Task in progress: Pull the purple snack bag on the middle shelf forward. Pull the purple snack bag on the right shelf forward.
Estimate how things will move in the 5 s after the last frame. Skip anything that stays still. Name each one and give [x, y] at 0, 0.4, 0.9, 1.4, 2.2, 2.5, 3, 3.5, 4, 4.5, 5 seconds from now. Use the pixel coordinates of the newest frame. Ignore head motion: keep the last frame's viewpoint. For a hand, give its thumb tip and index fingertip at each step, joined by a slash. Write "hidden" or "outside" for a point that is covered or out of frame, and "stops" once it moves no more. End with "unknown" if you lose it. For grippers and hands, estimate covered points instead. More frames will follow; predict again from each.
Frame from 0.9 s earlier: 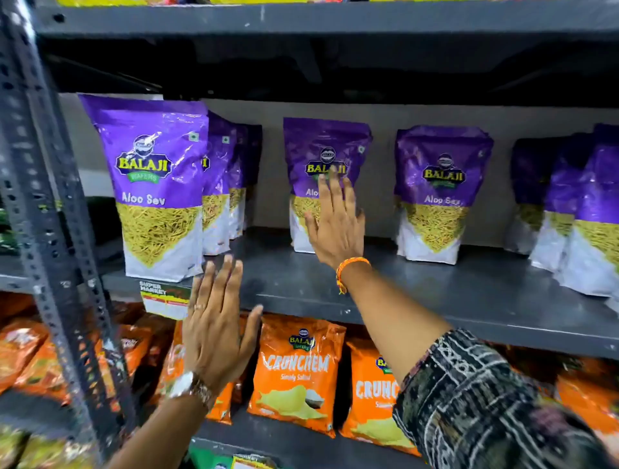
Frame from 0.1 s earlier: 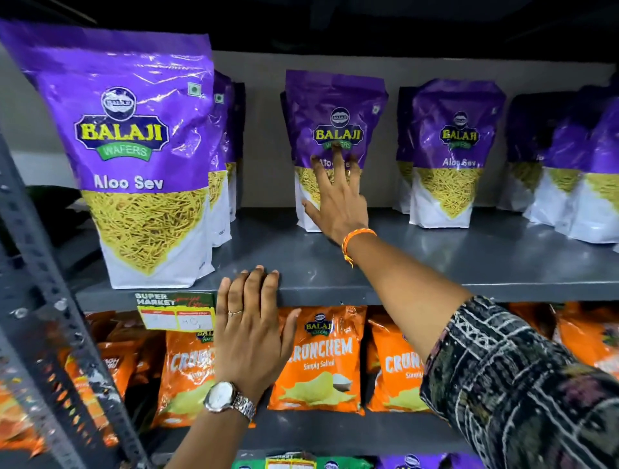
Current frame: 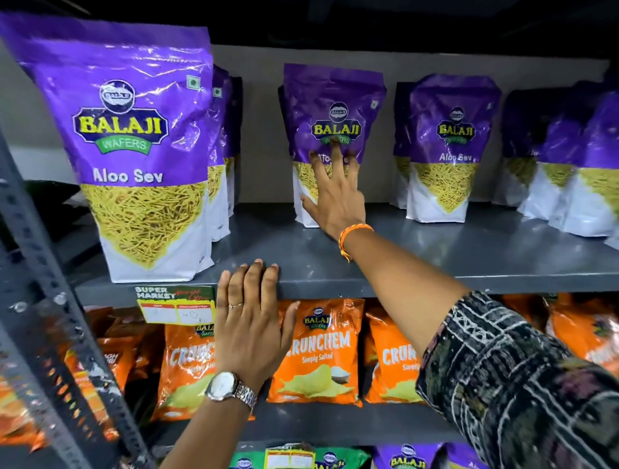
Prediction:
purple Balaji Aloo Sev bag: [333, 146] [336, 148] [359, 157] [371, 158] [361, 158] [360, 160] stops
purple Balaji Aloo Sev bag: [449, 149] [449, 149] [449, 149] [449, 149] [449, 149] [449, 149] [449, 149] [449, 149] [449, 149] [450, 149] [466, 151]
left hand: [291, 297]/[265, 267] [290, 300]/[266, 268] [285, 307]/[263, 268] [283, 309]/[264, 267] [284, 311]/[266, 269] [283, 311]/[265, 269] [291, 308]/[266, 269] [302, 311]/[271, 268] [456, 288]/[429, 244] [453, 284]/[417, 266] [452, 284]/[415, 268]
right hand: [305, 198]/[316, 155] [305, 203]/[317, 156] [320, 231]/[337, 171] [327, 242]/[349, 177] [316, 233]/[339, 173] [315, 233]/[338, 174] [386, 192]/[417, 140] [371, 214]/[399, 147] [448, 175]/[474, 138] [421, 195]/[444, 143] [439, 199]/[457, 146]

